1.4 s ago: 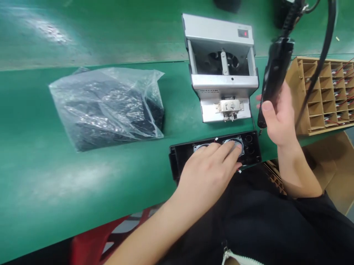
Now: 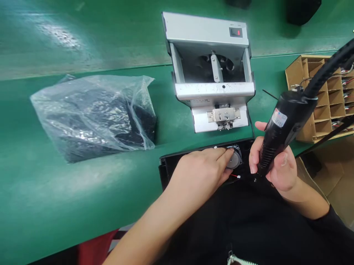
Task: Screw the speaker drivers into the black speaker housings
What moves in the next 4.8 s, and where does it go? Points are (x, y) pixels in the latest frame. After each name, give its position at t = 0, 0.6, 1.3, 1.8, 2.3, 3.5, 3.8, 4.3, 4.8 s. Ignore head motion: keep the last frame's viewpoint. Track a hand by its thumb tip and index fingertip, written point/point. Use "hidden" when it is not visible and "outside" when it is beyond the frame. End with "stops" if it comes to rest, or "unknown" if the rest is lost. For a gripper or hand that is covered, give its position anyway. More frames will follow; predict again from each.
black electric screwdriver: (282, 129) (283, 126) (278, 125) outside hidden hidden (274, 156) (271, 157) (253, 195)
black speaker housing with two drivers: (207, 167) (206, 168) (205, 168) (212, 165) (212, 168) (197, 171) stops
left hand: (224, 164)/(230, 152) (223, 163)/(231, 152) (223, 163)/(230, 152) (225, 166)/(233, 150) (230, 175)/(234, 156) (216, 181)/(223, 163) (218, 180)/(222, 163) stops
right hand: (282, 157)/(258, 126) (282, 152)/(263, 127) (274, 150)/(258, 127) unknown

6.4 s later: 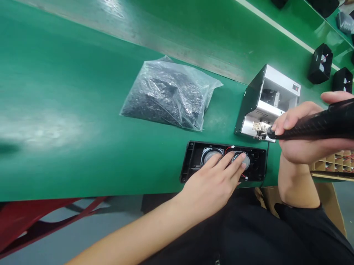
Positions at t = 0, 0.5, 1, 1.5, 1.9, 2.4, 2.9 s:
black electric screwdriver: hidden (332, 114) (350, 149) (319, 186) (310, 177) (306, 182) (308, 186)

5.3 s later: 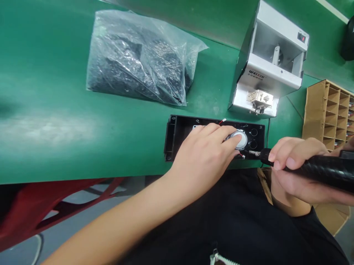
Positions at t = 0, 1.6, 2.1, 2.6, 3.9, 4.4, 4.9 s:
black electric screwdriver: (326, 169) (319, 165) (352, 147) outside (334, 142) (329, 142) (332, 147)
left hand: (234, 146)/(238, 139) (233, 146)/(235, 140) (231, 142)/(240, 134) (230, 142)/(240, 136) (240, 148)/(240, 150) (236, 145)/(242, 135) (232, 146)/(238, 134)
right hand: outside outside/(331, 121) outside outside unknown

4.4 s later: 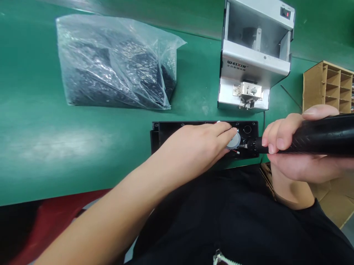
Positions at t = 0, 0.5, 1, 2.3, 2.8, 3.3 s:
black electric screwdriver: (321, 136) (326, 142) (352, 151) outside outside hidden
black speaker housing with two drivers: (205, 141) (205, 141) (206, 141) (206, 141) (211, 141) (212, 139)
left hand: (229, 144)/(235, 132) (227, 145)/(232, 132) (232, 146)/(228, 152) (229, 152)/(227, 160) (233, 149)/(229, 157) (231, 149)/(227, 154)

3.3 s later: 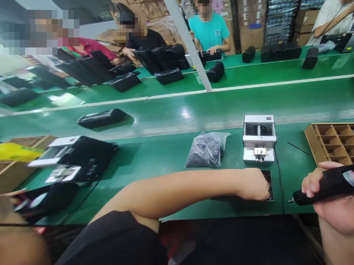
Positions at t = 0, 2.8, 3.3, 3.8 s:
black speaker housing with two drivers: (243, 184) (230, 185) (230, 186) (239, 184)
left hand: (258, 194)/(255, 198) (245, 187)/(246, 176) (246, 185)/(247, 176) (253, 188)/(255, 178)

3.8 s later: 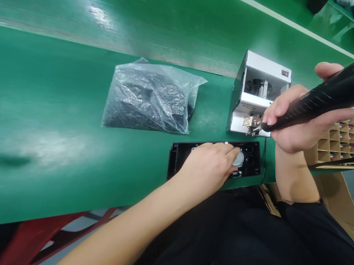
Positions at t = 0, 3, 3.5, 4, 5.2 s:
black electric screwdriver: (315, 102) (301, 185) (322, 108) (312, 112) (265, 151)
left hand: (233, 165)/(236, 154) (234, 165)/(236, 159) (226, 174)/(229, 152) (230, 175)/(229, 168) (225, 166)/(224, 159)
right hand: (349, 118)/(318, 70) (326, 229)/(296, 159) outside/(329, 66) (353, 134)/(305, 76) unknown

